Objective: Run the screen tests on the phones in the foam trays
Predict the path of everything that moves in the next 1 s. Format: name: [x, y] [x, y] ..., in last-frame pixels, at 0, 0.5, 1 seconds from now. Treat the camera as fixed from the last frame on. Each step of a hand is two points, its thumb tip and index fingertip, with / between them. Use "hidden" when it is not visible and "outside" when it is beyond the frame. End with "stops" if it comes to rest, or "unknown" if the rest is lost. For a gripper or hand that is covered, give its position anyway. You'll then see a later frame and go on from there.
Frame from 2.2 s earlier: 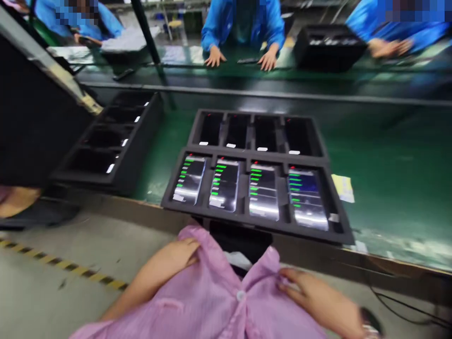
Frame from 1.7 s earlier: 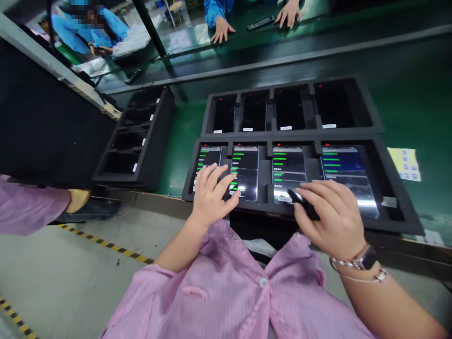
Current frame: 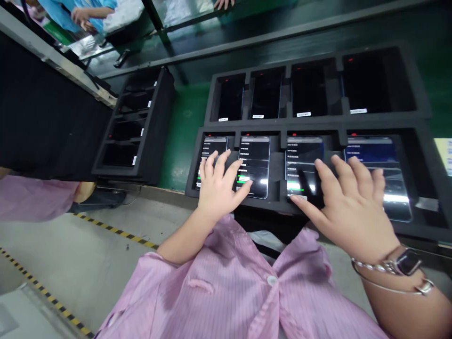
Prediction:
left hand: [249, 180]/[241, 162] [220, 177]/[204, 154] [211, 176]/[204, 164]

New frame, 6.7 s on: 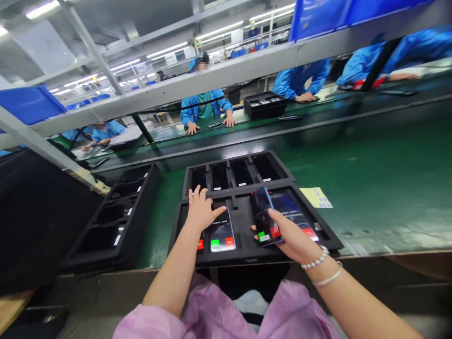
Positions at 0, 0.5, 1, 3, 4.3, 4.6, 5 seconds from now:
smartphone with lit screen: [221, 229] [241, 225] [239, 225] [215, 229] [222, 222] stops
smartphone with lit screen: [266, 217] [263, 222] [265, 224] [255, 218] stops
left hand: [225, 207]/[215, 206] [224, 230]/[244, 214] [232, 216]/[235, 224] [180, 220]/[207, 215] [212, 209]/[215, 205] [206, 249]/[197, 226] [190, 260]/[182, 245]
right hand: [263, 208]/[258, 210] [259, 213]/[252, 205] [259, 212]/[253, 208] [259, 218]/[256, 207] [256, 231]/[262, 204] [253, 262]/[248, 232] [253, 262]/[249, 234]

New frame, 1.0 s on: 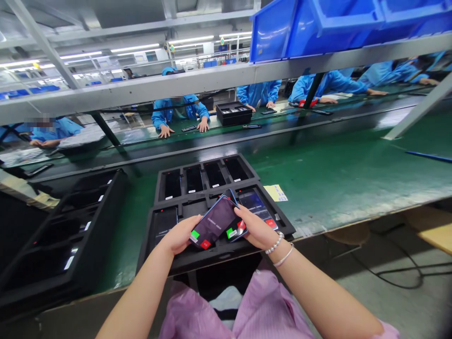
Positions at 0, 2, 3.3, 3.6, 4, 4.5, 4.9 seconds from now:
smartphone with lit screen: [213, 222] [189, 228] [196, 222] stops
smartphone with lit screen: [236, 218] [227, 215] stops
left hand: [206, 214]/[209, 221] [151, 224]/[180, 215] [187, 209]/[189, 205] [181, 250]/[171, 229] [164, 265]/[154, 252] [164, 266]/[152, 248] [166, 264]/[151, 245]
right hand: [230, 207]/[225, 205] [231, 213]/[228, 204] [228, 225]/[233, 200] [226, 255]/[221, 227] [226, 254]/[222, 229] [256, 247]/[266, 216] [252, 245]/[252, 222]

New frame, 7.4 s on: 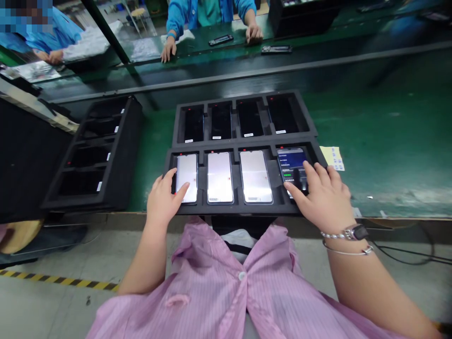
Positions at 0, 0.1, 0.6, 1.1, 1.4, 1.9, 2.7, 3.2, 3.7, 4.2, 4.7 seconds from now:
left hand: [186, 183]/[176, 169] [185, 182]/[176, 170] [226, 199]/[221, 181] [231, 200]/[227, 188] [198, 196]/[192, 182] [190, 199]/[189, 190] [189, 199]/[184, 182] unknown
right hand: [286, 182]/[302, 163] [287, 182]/[308, 160] [264, 198]/[268, 176] [261, 199]/[267, 181] [257, 201]/[263, 184] [302, 202]/[322, 178] [303, 202]/[322, 179] [307, 201]/[324, 182] [237, 145]/[244, 118] [235, 155]/[233, 149] [240, 161]/[230, 152]

